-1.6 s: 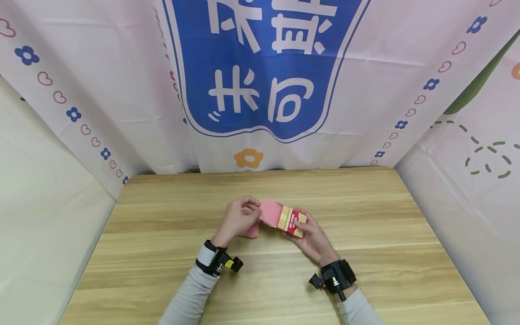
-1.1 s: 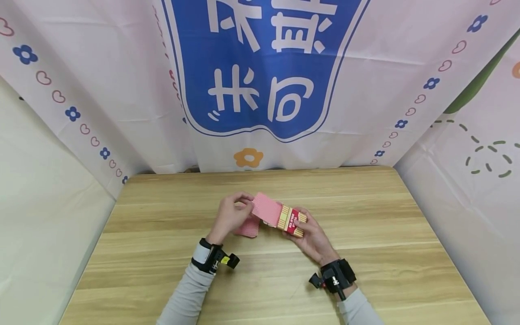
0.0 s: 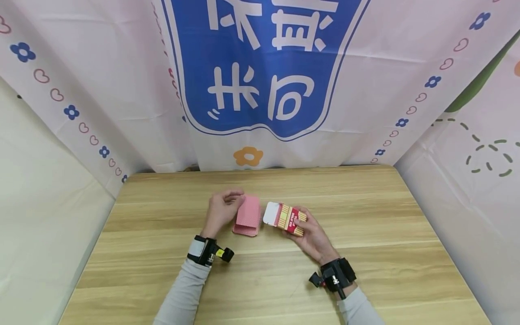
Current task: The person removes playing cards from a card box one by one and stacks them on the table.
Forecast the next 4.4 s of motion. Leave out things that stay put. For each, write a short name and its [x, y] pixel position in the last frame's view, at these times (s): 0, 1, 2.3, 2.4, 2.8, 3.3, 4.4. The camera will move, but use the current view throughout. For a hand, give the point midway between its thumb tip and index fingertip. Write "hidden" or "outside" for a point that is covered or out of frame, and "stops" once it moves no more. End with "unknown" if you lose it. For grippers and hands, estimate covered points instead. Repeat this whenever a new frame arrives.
pink-backed playing card: [249, 211] [248, 218] stops
left hand: [237, 195] [239, 203] [244, 198] [248, 199] [268, 213] [270, 217] [258, 214]

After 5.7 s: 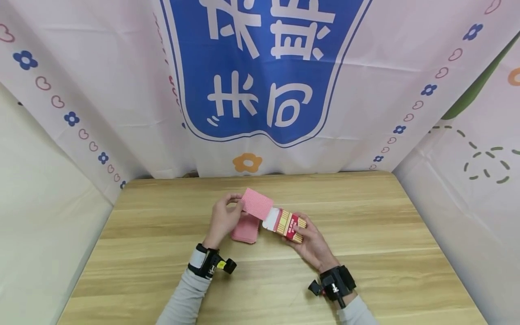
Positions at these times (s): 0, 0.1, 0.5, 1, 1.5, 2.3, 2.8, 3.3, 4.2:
pink-backed playing card: [257, 204] [254, 204] [244, 211] [247, 223] [247, 224] [246, 226] [246, 233] stops
left hand: [236, 199] [234, 198] [230, 197] [239, 206] [238, 209] [237, 210] [238, 204] [256, 212] [264, 225]

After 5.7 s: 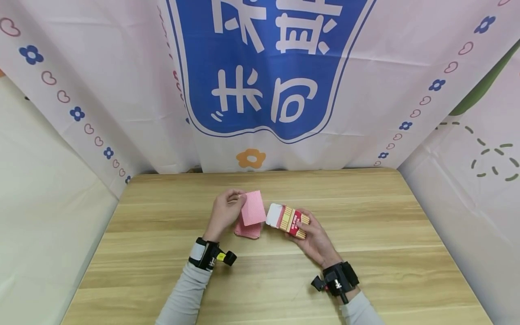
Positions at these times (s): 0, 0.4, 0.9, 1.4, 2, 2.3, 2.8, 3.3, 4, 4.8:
pink-backed playing card: [253, 208] [249, 211] [251, 217] [252, 219] [252, 222] [253, 228] stops
left hand: [239, 195] [238, 196] [242, 201] [242, 203] [242, 205] [243, 202] [255, 204] [269, 220] [268, 221] [256, 213]

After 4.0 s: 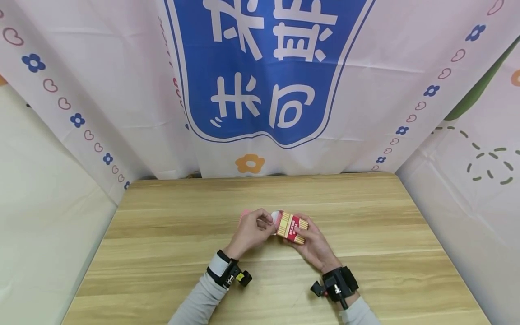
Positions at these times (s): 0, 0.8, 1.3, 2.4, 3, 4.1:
pink-backed playing card: [275, 225] [272, 218] [264, 212] [249, 219] [251, 223] [251, 225]
left hand: [267, 225] [255, 217] [244, 208] [240, 205] [243, 208] [244, 204]

